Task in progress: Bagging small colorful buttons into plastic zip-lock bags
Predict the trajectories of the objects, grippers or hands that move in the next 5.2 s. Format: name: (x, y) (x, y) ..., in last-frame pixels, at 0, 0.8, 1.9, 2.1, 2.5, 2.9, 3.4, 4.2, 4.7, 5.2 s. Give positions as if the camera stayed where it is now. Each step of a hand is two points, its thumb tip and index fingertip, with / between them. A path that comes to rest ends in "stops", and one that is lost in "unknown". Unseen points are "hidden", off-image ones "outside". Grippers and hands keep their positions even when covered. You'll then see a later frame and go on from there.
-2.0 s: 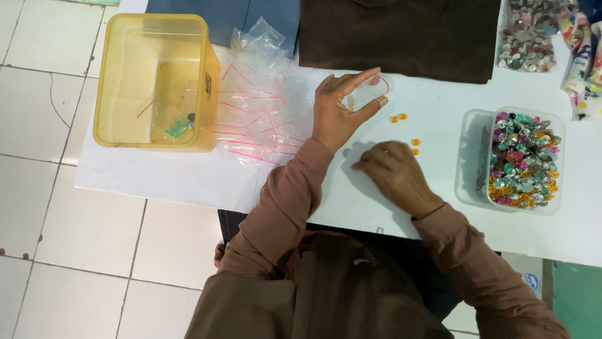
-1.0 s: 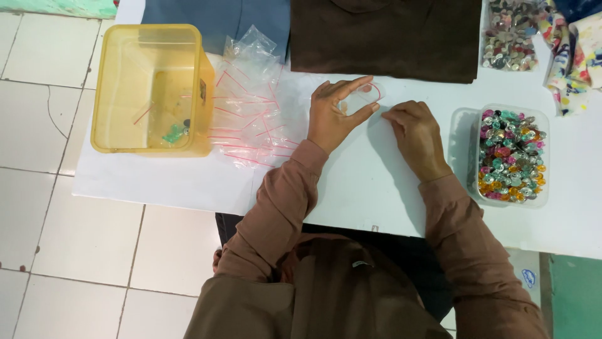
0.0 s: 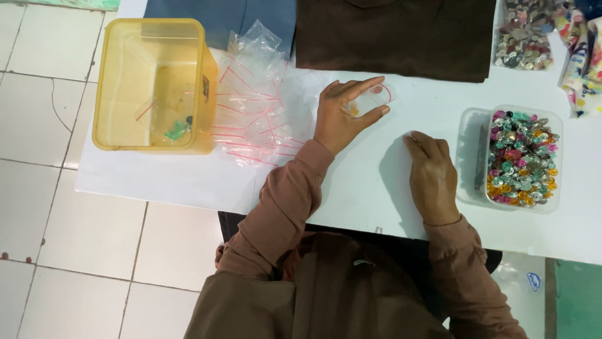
small clear zip-lock bag: (371, 100) (372, 101) (375, 99) (376, 109) (380, 107) (382, 106) (383, 107) (394, 99) (413, 83) (382, 100)
left hand: (387, 108)/(382, 77) (387, 109)/(385, 78) (367, 90)/(387, 88) (380, 94)/(389, 80) (382, 99)/(382, 91) (382, 99)/(382, 95) (382, 100)/(382, 97) (395, 127)/(394, 103) (384, 103)/(384, 82) (372, 88)/(389, 80)
right hand: (419, 149)/(409, 140) (417, 142)/(405, 141) (385, 98)/(393, 86) (389, 99)/(395, 95) (386, 96)/(387, 95) (387, 97)/(388, 98) (390, 98)/(390, 100) (416, 84)/(413, 90) (423, 82)/(421, 87) (414, 89)/(418, 72)

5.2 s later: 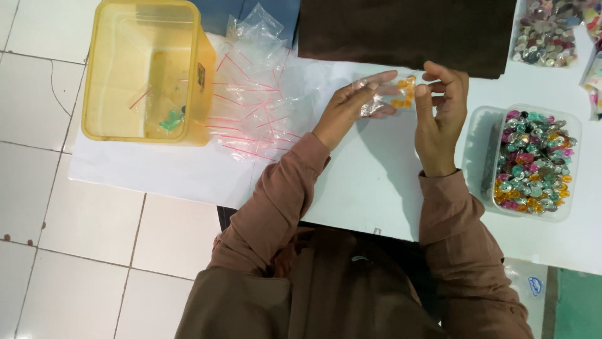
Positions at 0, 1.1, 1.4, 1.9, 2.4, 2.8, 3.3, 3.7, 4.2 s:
small clear zip-lock bag: (388, 96) (385, 99) (385, 99) (381, 102) (381, 108) (378, 106) (373, 111) (278, 118) hidden
left hand: (377, 82)/(396, 74) (385, 91)/(386, 91) (385, 90)/(386, 92) (376, 81)/(380, 84) (381, 86)/(385, 89) (379, 84)/(383, 87) (368, 95)/(375, 86) (245, 129)/(246, 115) (142, 152)/(152, 144)
right hand: (422, 85)/(427, 66) (383, 97)/(385, 101) (383, 98)/(386, 102) (388, 96)/(386, 104) (401, 89)/(394, 94) (401, 87)/(393, 92) (380, 111)/(383, 107) (276, 114)/(285, 109) (178, 119)/(148, 112)

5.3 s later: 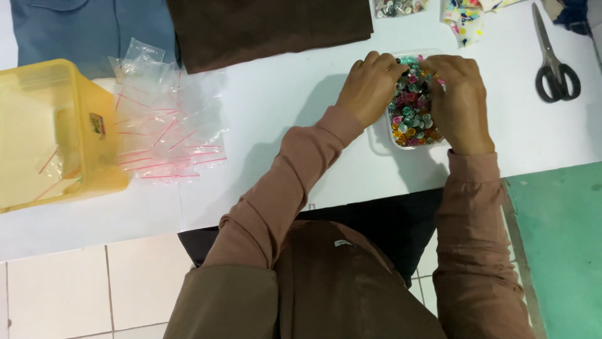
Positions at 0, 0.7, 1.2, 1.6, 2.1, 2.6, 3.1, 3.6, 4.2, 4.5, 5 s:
bunch of silver-gray buttons: hidden hidden hidden hidden hidden hidden (338, 103) (271, 97) (264, 98) (265, 96) (272, 96)
left hand: (386, 81)/(401, 71) (399, 83)/(410, 67) (406, 93)/(408, 90) (407, 95)/(413, 92) (418, 84)/(427, 78) (409, 89)/(415, 82) (315, 92)/(316, 81) (262, 90)/(270, 86) (257, 89)/(266, 80) (267, 100)/(264, 79) (269, 98)/(275, 77)
right hand: (440, 83)/(421, 60) (439, 76)/(426, 64) (423, 116)/(419, 96) (426, 111)/(413, 100) (419, 122)/(407, 105) (424, 112)/(414, 98) (336, 108)/(331, 98) (275, 105)/(267, 94) (281, 100)/(268, 94) (284, 95)/(271, 90) (282, 100)/(270, 94)

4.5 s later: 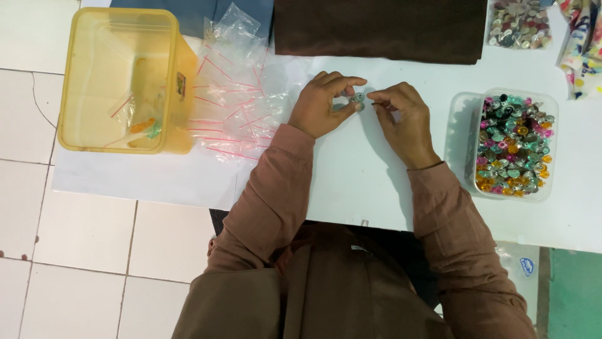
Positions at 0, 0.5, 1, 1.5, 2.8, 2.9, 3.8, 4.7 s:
left hand: (356, 105)/(365, 83) (356, 101)/(375, 84) (358, 109)/(375, 81) (364, 114)/(376, 78) (360, 109)/(371, 80) (361, 109)/(372, 83) (364, 108)/(377, 86) (357, 106)/(369, 83)
right hand: (378, 105)/(369, 97) (373, 109)/(366, 101) (378, 105)/(368, 99) (369, 113)/(362, 104) (377, 107)/(377, 96) (380, 105)/(376, 98) (404, 95)/(393, 87) (379, 105)/(372, 96)

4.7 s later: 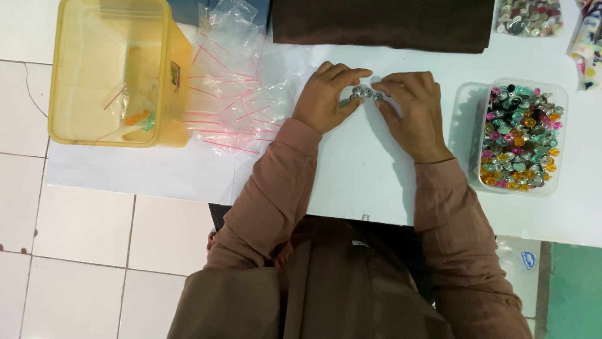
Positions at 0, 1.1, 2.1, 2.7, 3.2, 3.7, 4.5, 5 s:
bunch of silver-gray buttons: (364, 93) (389, 90) (389, 88) (394, 89) stops
left hand: (358, 99)/(371, 74) (380, 97)/(386, 78) (376, 96)/(387, 76) (374, 94)/(385, 75) (373, 93)/(385, 77) (365, 89)/(384, 76) (411, 124)/(427, 104) (479, 114)/(481, 135)
right hand: (381, 97)/(373, 88) (393, 102)/(399, 75) (388, 94)/(389, 74) (400, 95)/(398, 74) (408, 98)/(399, 75) (429, 94)/(408, 73) (457, 136)/(456, 120) (554, 145)/(551, 118)

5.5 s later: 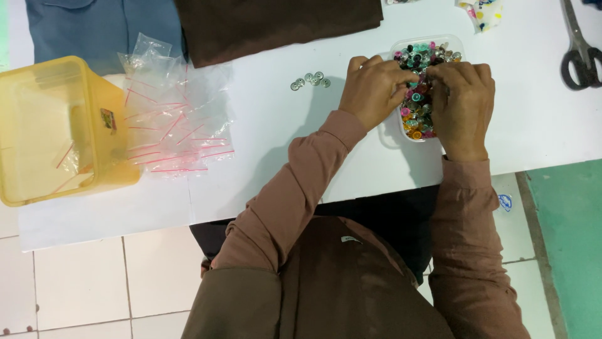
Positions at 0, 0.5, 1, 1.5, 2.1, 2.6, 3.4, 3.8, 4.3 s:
bunch of silver-gray buttons: (310, 80) (310, 80) (295, 85) (300, 87) (297, 89) (292, 89) stops
small clear zip-lock bag: hidden hidden hidden hidden hidden hidden (260, 59) (280, 58) (251, 59)
left hand: (401, 88)/(418, 83) (317, 73)/(322, 61) (284, 90)/(289, 68) (290, 94)/(289, 67) (286, 100)/(284, 75) (169, 99)/(157, 77) (257, 93)/(254, 77) (252, 52)/(271, 57) (239, 57)/(251, 52)
right hand: (444, 78)/(429, 69) (366, 84)/(358, 69) (309, 82)/(296, 77) (305, 89)/(291, 77) (299, 91)/(286, 81) (223, 100)/(204, 87) (268, 49)/(267, 48) (293, 58)/(292, 54) (272, 80)/(270, 74)

